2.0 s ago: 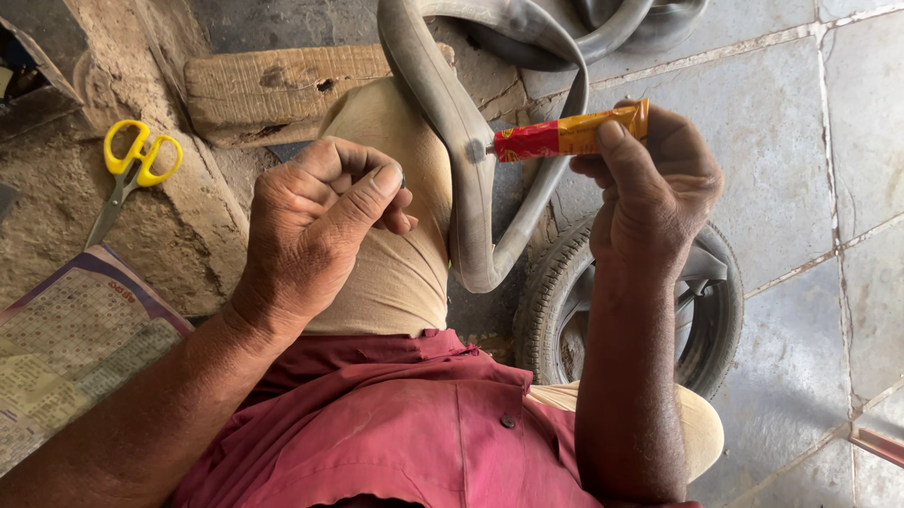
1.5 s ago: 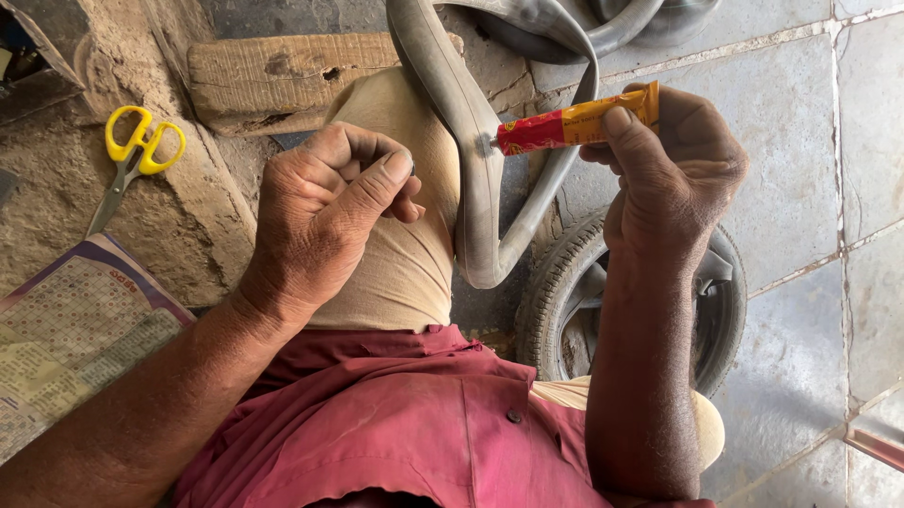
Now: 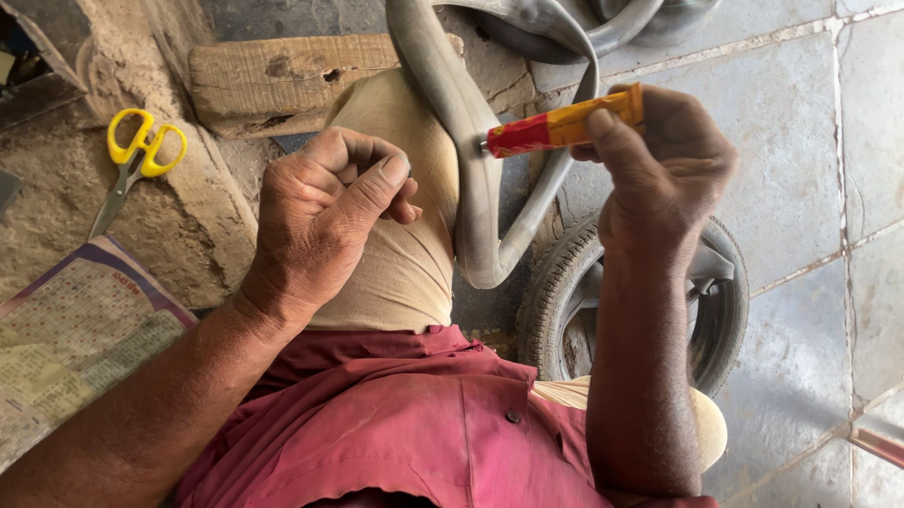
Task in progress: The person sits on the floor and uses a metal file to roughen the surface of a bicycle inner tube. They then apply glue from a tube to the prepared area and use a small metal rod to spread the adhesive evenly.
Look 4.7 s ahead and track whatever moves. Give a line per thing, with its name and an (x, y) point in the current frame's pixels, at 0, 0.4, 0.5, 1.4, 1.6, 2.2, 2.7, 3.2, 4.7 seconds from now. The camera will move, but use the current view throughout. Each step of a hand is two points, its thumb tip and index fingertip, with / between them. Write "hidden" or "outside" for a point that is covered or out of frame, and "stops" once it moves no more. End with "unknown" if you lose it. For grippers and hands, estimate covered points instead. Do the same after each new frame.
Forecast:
red and yellow glue tube: (565, 126) (579, 121) (563, 128) (558, 214) (557, 219) (560, 177) (562, 206) (586, 270) (594, 296)
left hand: (395, 167)/(401, 168) (399, 165)/(404, 165) (400, 167)/(405, 164) (533, 240)/(545, 185) (545, 237)/(555, 201) (536, 108)/(529, 105) (538, 133)/(525, 137) (567, 243)/(573, 236) (616, 350)/(615, 319)
right hand: (611, 116)/(624, 99) (609, 114)/(625, 94) (608, 115)/(624, 96) (595, 212)/(570, 172) (593, 219)/(570, 183) (574, 226)/(581, 191) (573, 249)/(575, 211) (588, 290)/(593, 239) (596, 296)/(587, 256)

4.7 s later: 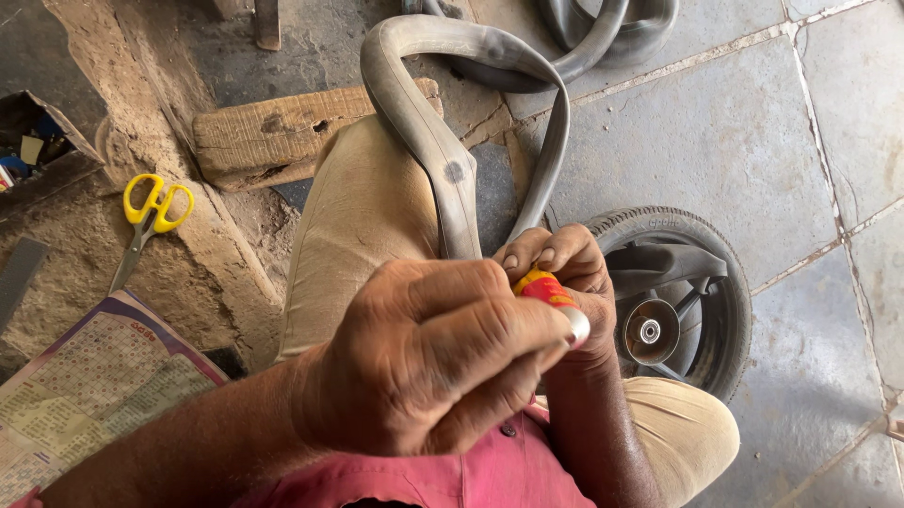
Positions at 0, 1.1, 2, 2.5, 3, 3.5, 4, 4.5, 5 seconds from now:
red and yellow glue tube: (551, 301) (450, 250) (448, 237) (464, 255) (480, 243) (483, 244) (489, 242) (502, 239) (501, 237)
small black glue cap: hidden hidden (553, 252) (550, 253) (530, 249) (520, 253) stops
left hand: (559, 347)/(553, 319) (469, 201)/(512, 210) (486, 250)/(477, 212) (487, 271)/(486, 225) (492, 256)/(475, 221) (493, 258)/(475, 223) (485, 239)/(469, 223) (497, 245)/(478, 223) (497, 242)/(479, 220)
right hand: (563, 301)/(552, 265) (480, 268)/(484, 228) (574, 263)/(558, 244) (563, 264)/(549, 241) (531, 267)/(543, 238) (529, 266)/(535, 242) (526, 256)/(525, 243) (529, 234)/(528, 237) (524, 248)/(527, 229)

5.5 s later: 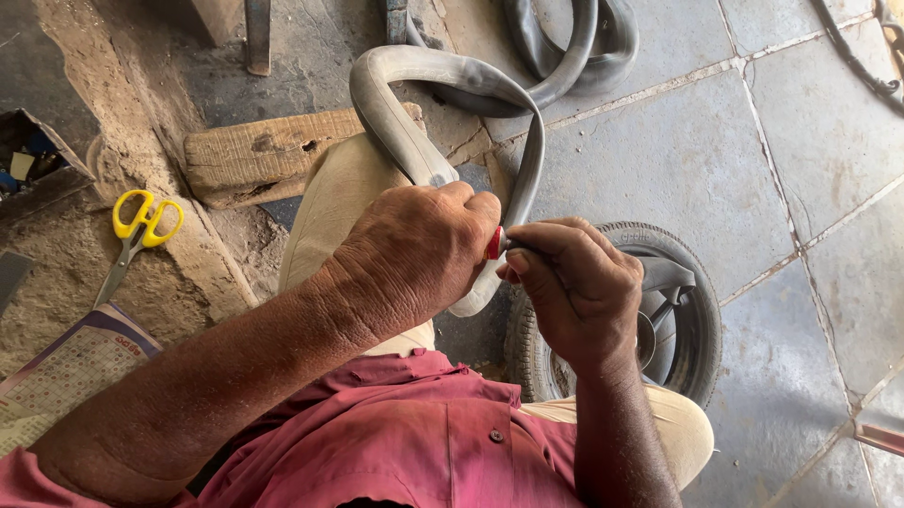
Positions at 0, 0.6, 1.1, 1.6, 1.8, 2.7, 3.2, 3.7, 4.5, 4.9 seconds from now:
red and yellow glue tube: (493, 243) (491, 252) (487, 298) (504, 321) (507, 326) (497, 302) (495, 296) (506, 312) stops
small black glue cap: (506, 244) (539, 234) (566, 226) (560, 231) (534, 247) hidden hidden (545, 354) hidden hidden
left hand: (490, 246)/(470, 228) (500, 253)/(477, 236) (542, 308)/(533, 252) (554, 328)/(552, 263) (555, 327)/(555, 267) (542, 286)/(533, 237) (539, 284)/(530, 235) (552, 290)/(545, 238) stops
right hand: (515, 248)/(516, 237) (540, 224)/(531, 249) (583, 231)/(572, 213) (578, 243)/(569, 225) (556, 257)/(548, 237) (520, 339)/(532, 315) (501, 354)/(512, 334) (532, 350)/(561, 325) (512, 334)/(557, 334) (514, 330)/(546, 334)

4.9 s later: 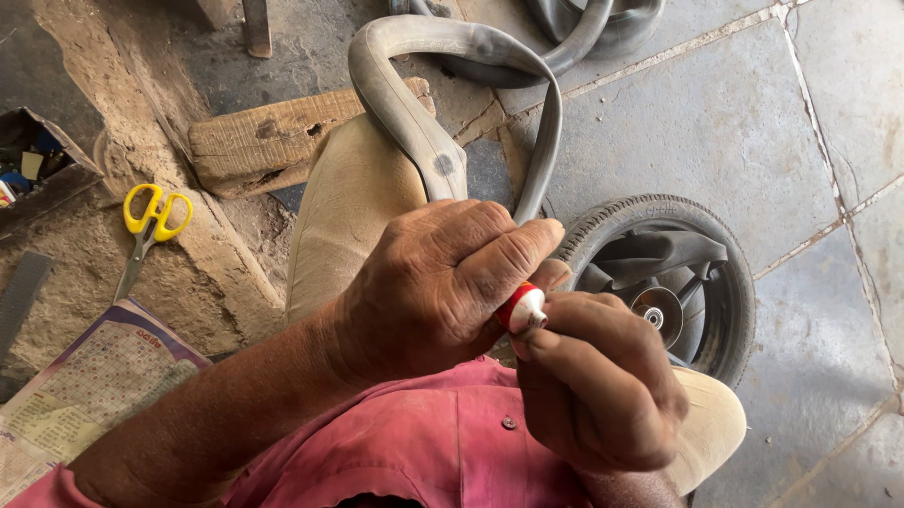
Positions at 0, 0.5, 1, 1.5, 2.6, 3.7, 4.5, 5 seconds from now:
red and yellow glue tube: (517, 308) (521, 305) (446, 180) (444, 193) (523, 158) (524, 144) (508, 145) (546, 152)
left hand: (564, 276)/(556, 224) (565, 278)/(560, 219) (462, 129)/(481, 112) (387, 164)/(490, 190) (418, 213)/(420, 201) (413, 209)/(423, 206) (411, 208)/(422, 206) (403, 211)/(417, 213)
right hand: (520, 324)/(552, 330) (525, 321)/(562, 325) (533, 233)/(500, 222) (504, 245)/(503, 213) (573, 158)/(575, 140) (557, 136)/(563, 119) (549, 132)/(554, 118) (586, 158)/(576, 136)

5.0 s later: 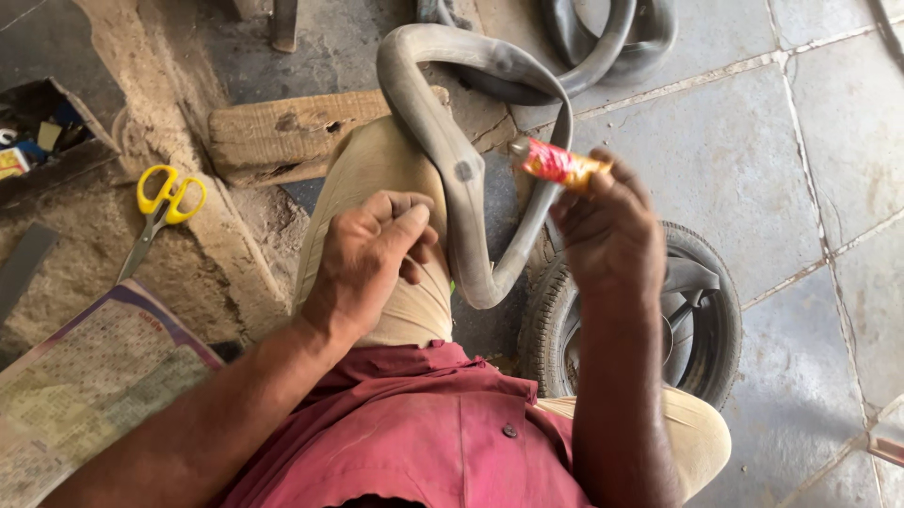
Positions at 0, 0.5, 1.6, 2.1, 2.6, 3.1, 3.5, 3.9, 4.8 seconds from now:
red and yellow glue tube: (562, 167) (538, 266) (534, 285) (547, 312) (549, 308) (563, 302) (537, 262) (534, 265) (567, 312)
left hand: (423, 212)/(435, 215) (550, 305)/(548, 216) (578, 329)/(572, 269) (558, 328)/(555, 271) (557, 312)/(550, 275) (567, 324)/(571, 264) (549, 302)/(570, 258) (555, 300)/(569, 261) (578, 332)/(575, 280)
right hand: (601, 175)/(591, 154) (565, 244)/(514, 216) (570, 272)/(553, 245) (553, 326)/(581, 314) (567, 307)/(591, 316) (603, 335)/(592, 324) (580, 328)/(583, 313) (586, 322)/(579, 313) (571, 337)/(595, 322)

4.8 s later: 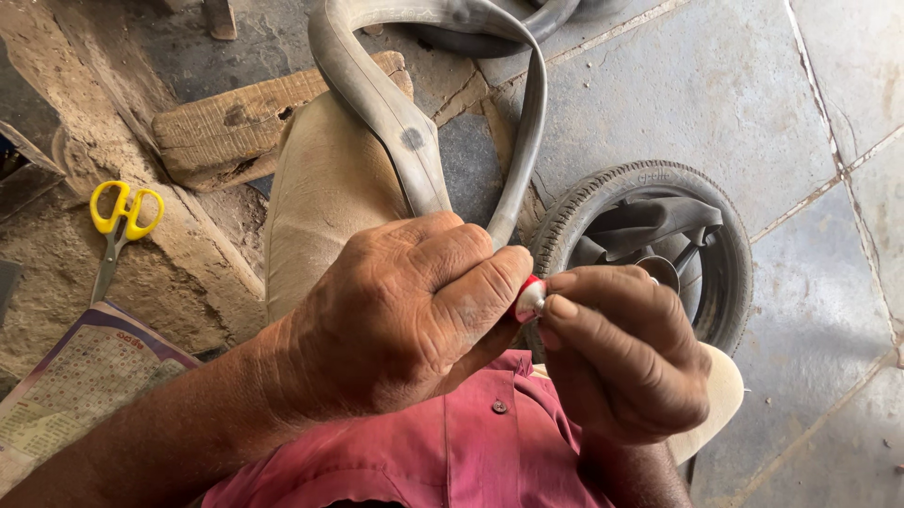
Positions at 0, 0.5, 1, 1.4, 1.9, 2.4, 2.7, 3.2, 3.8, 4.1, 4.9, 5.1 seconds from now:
red and yellow glue tube: (524, 296) (517, 324) (527, 326) (517, 328) (524, 329) (523, 316) (524, 318) (506, 317) (510, 322) (516, 326) (492, 278) (482, 267)
left hand: (541, 317)/(529, 259) (534, 352)/(520, 312) (530, 346)/(513, 316) (526, 357)/(512, 324) (522, 361)/(516, 316) (531, 335)/(503, 313) (522, 331)/(510, 304) (491, 332)/(474, 318) (517, 344)/(507, 286) (524, 348)/(515, 285) (512, 318)/(514, 267) (522, 317)/(516, 269)
right hand: (541, 319)/(562, 302) (523, 333)/(558, 335) (552, 338)/(574, 334) (533, 327)/(558, 337) (540, 325)/(563, 329) (530, 327)/(566, 337) (533, 328)/(565, 328) (515, 352)/(542, 339) (534, 338)/(554, 330) (548, 342)/(565, 334) (531, 319)/(561, 326) (527, 312)/(561, 314)

